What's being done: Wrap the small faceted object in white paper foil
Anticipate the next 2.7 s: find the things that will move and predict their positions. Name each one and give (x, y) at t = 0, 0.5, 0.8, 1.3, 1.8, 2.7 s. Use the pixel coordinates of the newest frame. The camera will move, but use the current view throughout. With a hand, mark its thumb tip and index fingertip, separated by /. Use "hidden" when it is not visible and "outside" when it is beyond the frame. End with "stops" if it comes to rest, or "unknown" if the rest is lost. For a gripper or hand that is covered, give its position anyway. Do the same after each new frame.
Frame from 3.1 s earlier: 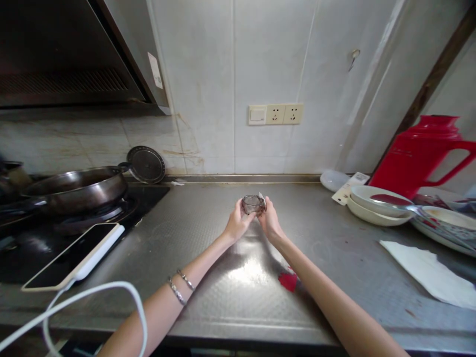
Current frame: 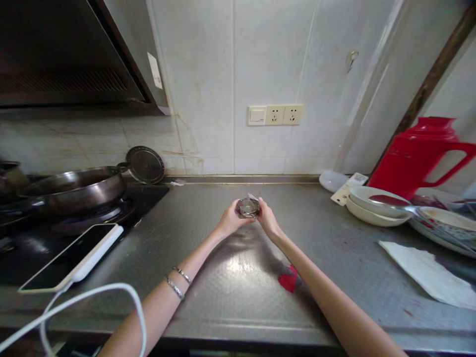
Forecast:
small faceted glass object: (248, 207) (237, 203) (239, 205) (243, 211) (242, 214) (245, 221)
small piece of white paper foil: (252, 196) (249, 200) (251, 204) (260, 212) (259, 216) (268, 214)
left hand: (255, 221)/(246, 202) (246, 210)/(231, 196) (249, 213)/(234, 198) (250, 222)/(243, 204) (247, 225)/(244, 209) (245, 236)/(243, 214)
right hand: (259, 198)/(249, 201) (249, 204)/(242, 203) (251, 203)/(248, 204) (265, 210)/(262, 214) (251, 226)/(246, 209) (245, 235)/(246, 216)

